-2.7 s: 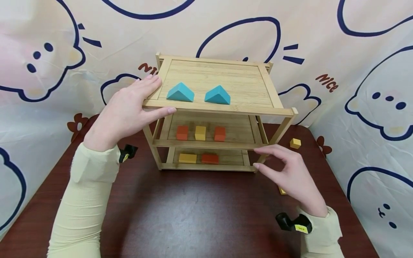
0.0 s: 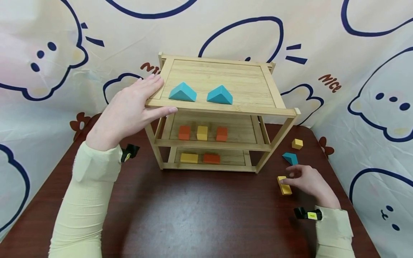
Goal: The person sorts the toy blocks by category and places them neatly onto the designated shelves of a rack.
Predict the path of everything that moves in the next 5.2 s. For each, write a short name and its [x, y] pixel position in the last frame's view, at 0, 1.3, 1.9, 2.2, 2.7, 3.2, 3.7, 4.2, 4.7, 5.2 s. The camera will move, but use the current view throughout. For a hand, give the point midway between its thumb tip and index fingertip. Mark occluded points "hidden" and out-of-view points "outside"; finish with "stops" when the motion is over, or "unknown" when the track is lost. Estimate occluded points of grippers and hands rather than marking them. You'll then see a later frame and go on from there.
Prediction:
yellow rectangular block: [285, 185] [283, 182] [282, 176] [281, 173] [279, 172] [275, 172] [270, 174] [265, 175] [259, 175] [251, 177]
right hand: [279, 176] [279, 181] [278, 176] [276, 174] [274, 172] [271, 172] [265, 173] [260, 175] [254, 176] [245, 177]

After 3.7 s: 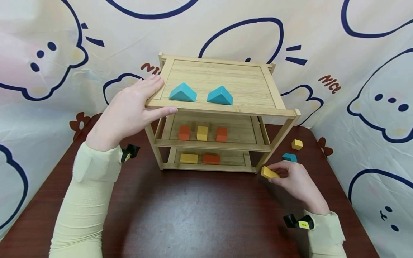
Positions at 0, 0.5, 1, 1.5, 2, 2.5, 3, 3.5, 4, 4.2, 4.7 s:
yellow rectangular block: [270, 174] [265, 175] [260, 176] [252, 177] [245, 177] [239, 177] [236, 175] [234, 171] [234, 166] stops
right hand: [265, 174] [259, 175] [254, 176] [245, 178] [238, 177] [233, 178] [229, 175] [227, 171] [227, 166] [226, 165] [226, 172]

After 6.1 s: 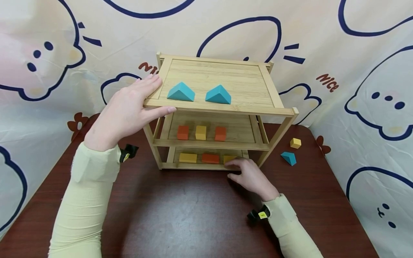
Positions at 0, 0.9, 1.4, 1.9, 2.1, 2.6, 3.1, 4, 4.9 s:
right hand: [222, 170] [240, 164] [265, 153] [290, 144] [298, 140] [297, 138] [291, 148] [286, 156] [288, 156]

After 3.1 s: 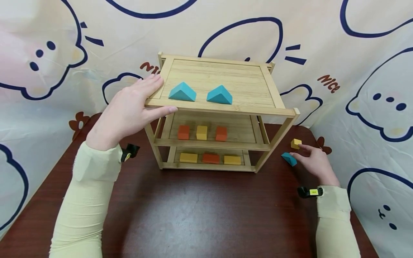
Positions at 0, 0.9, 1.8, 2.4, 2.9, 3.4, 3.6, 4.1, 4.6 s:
teal triangular block: [290, 159] [290, 157] [290, 156] [290, 153] [291, 151] [291, 150] [291, 149] [293, 147] [294, 146]
right hand: [291, 148] [287, 157] [288, 156] [289, 153] [290, 151] [291, 150] [292, 149] stops

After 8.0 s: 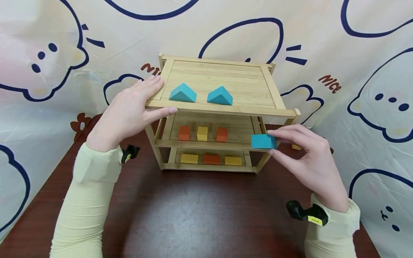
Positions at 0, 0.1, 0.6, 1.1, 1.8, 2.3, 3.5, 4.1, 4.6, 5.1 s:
teal triangular block: [264, 142] [263, 140] [261, 128] [261, 105] [257, 96] [256, 98] stops
right hand: [265, 143] [264, 141] [264, 129] [263, 105] [257, 94] [255, 95] [258, 93] [263, 102] [263, 118] [259, 132]

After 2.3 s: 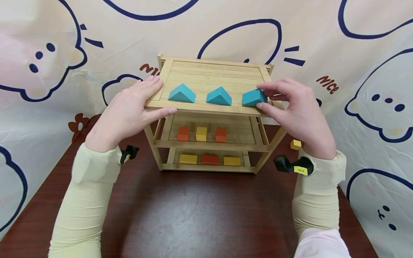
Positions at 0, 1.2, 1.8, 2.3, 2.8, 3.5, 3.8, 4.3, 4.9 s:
right hand: [254, 95] [256, 94] [262, 102] [262, 118] [258, 132] [261, 145] [266, 147] [283, 145] [300, 132]

